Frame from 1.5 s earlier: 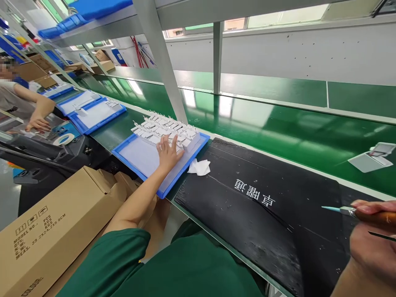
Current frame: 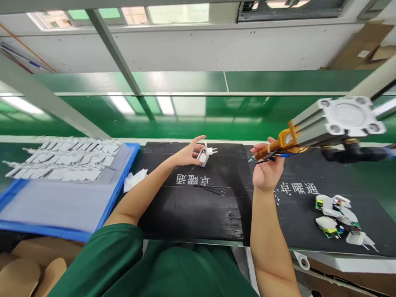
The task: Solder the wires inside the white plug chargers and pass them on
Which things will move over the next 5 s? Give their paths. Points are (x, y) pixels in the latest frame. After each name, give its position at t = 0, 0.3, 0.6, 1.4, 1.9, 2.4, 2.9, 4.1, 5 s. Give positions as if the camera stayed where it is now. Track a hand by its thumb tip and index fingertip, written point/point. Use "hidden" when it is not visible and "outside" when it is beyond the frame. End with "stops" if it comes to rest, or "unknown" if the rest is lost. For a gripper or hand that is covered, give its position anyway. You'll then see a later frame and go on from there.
orange pneumatic dispenser with blue tip: (280, 143) (277, 145) (272, 145) (211, 177) (211, 180) (186, 193) (171, 200) (240, 147) (240, 147)
white plug charger: (204, 156) (189, 162) (189, 158) (178, 178) (179, 179) (180, 180) (178, 184) (182, 179) (184, 185)
left hand: (201, 163)/(206, 136) (193, 171)/(199, 145) (192, 165)/(192, 148) (189, 186)/(189, 171) (189, 186)/(190, 171) (191, 188)/(191, 174) (192, 190)/(191, 175) (188, 188)/(190, 174) (190, 196)/(194, 184)
right hand: (260, 161)/(263, 147) (253, 161)/(258, 148) (245, 166)/(248, 148) (186, 199)/(190, 158) (187, 201)/(194, 156) (166, 221)/(167, 166) (166, 229)/(152, 172) (225, 169)/(229, 149) (187, 196)/(182, 191)

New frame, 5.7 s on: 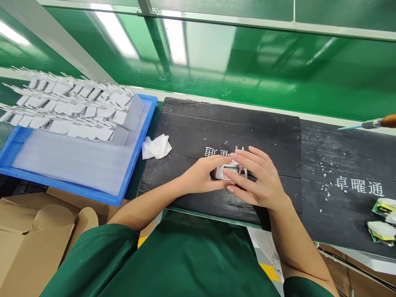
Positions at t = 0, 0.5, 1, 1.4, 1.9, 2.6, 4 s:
left hand: (232, 181)/(238, 165) (233, 182)/(238, 165) (232, 179)/(233, 161) (232, 176)/(235, 157) (230, 174)/(233, 153) (230, 174)/(232, 153) (233, 173)/(235, 159)
right hand: (228, 182)/(225, 173) (229, 184)/(226, 176) (239, 180)/(235, 172) (240, 172)/(237, 164) (235, 173)/(233, 162) (234, 177)/(232, 170) (244, 157)/(249, 160)

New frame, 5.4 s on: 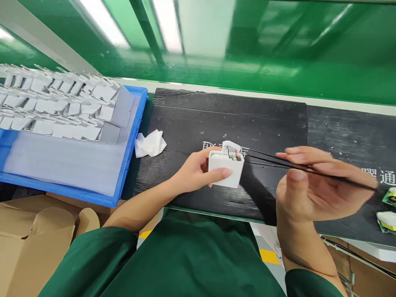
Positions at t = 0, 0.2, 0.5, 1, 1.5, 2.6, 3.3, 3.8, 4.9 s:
white plug charger: (226, 167) (226, 169) (227, 171) (227, 171) (227, 170) (225, 156) (228, 154) (221, 155) (199, 122)
black tweezers: (309, 170) (301, 179) (276, 180) (268, 178) (262, 181) (296, 163) (259, 154) (255, 163) (260, 145)
left hand: (232, 173)/(231, 159) (233, 175)/(233, 161) (234, 177)/(232, 163) (235, 177)/(232, 164) (236, 176)/(233, 162) (225, 162)/(229, 148) (217, 155)/(241, 148) (219, 156)/(230, 146) (195, 130)/(194, 126)
right hand: (287, 165)/(338, 166) (268, 169)/(299, 173) (254, 172)/(270, 174) (251, 175)/(261, 178) (248, 176)/(251, 182) (271, 164)/(291, 168) (240, 157)/(239, 150) (233, 160)/(234, 154) (244, 151)/(244, 144)

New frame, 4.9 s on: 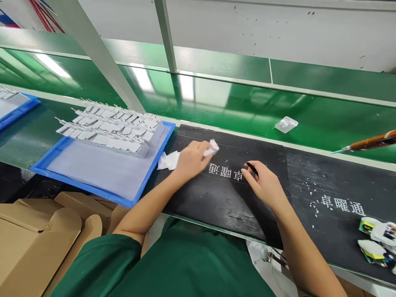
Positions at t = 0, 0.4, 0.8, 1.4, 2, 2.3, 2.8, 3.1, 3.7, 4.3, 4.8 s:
orange pneumatic dispenser with blue tip: (374, 142) (374, 142) (374, 142) (374, 142) (374, 142) outside (374, 126) (333, 124) (291, 145) (286, 150) (283, 163)
white plug charger: (210, 148) (178, 132) stops
white plug charger: (286, 125) (286, 125) (271, 120) (284, 163) (257, 167) (232, 168) (212, 159) (210, 153) (216, 146) (211, 148) (216, 156)
black tweezers: (252, 169) (256, 189) stops
left hand: (208, 153)/(207, 150) (179, 135)/(177, 131) (188, 132)/(183, 126) (269, 178)/(265, 151) (253, 165)/(244, 142) (238, 167)/(237, 153) (225, 161)/(226, 154) (224, 162)/(228, 156) (224, 166)/(226, 152) (225, 168)/(229, 154) (231, 171)/(233, 159)
right hand: (241, 170)/(241, 167) (260, 152)/(264, 142) (265, 115)/(269, 112) (252, 158)/(261, 151) (311, 164)/(330, 161) (356, 155)/(369, 142) (307, 131)/(329, 129) (268, 154)/(291, 121) (263, 172)/(280, 135) (263, 170)/(271, 144) (258, 191)/(271, 154)

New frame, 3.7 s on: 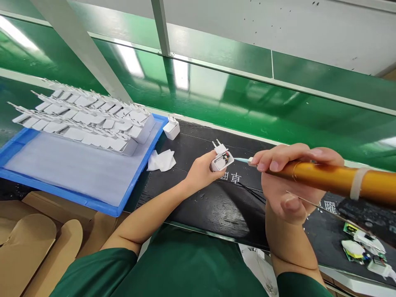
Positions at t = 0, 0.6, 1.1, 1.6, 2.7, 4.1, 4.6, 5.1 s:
orange pneumatic dispenser with blue tip: (346, 181) (341, 189) (343, 214) hidden (360, 161) (350, 158) (351, 157) (358, 157)
white plug charger: (222, 159) (219, 167) (222, 172) (226, 198) (222, 184) (228, 158) (234, 157) (246, 164)
left hand: (222, 169)/(225, 154) (224, 172)/(229, 157) (230, 176)/(232, 162) (241, 185)/(244, 164) (229, 168)/(229, 160) (218, 163)/(216, 149) (219, 159)/(217, 147) (222, 164)/(227, 152)
right hand: (283, 199)/(317, 157) (284, 197)/(304, 168) (277, 225)/(307, 186) (288, 257)/(309, 221) (321, 176)/(345, 148) (327, 172)/(357, 156) (324, 170)/(353, 156) (323, 168)/(350, 154)

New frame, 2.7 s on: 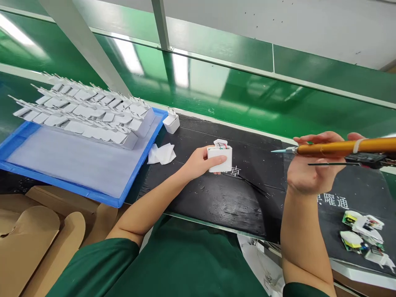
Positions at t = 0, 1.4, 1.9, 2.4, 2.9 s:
orange pneumatic dispenser with blue tip: (359, 147) (349, 147) (350, 146) (356, 145) (362, 144)
white plug charger: (220, 158) (212, 150) (215, 148) (219, 154) (219, 158)
left hand: (228, 158)/(229, 152) (218, 155)/(216, 143) (218, 152)/(217, 139) (221, 156)/(227, 144) (224, 161)/(222, 153)
right hand: (319, 163)/(344, 136) (326, 162)/(356, 145) (323, 159)/(352, 145) (322, 157)/(349, 144) (319, 156)/(348, 146)

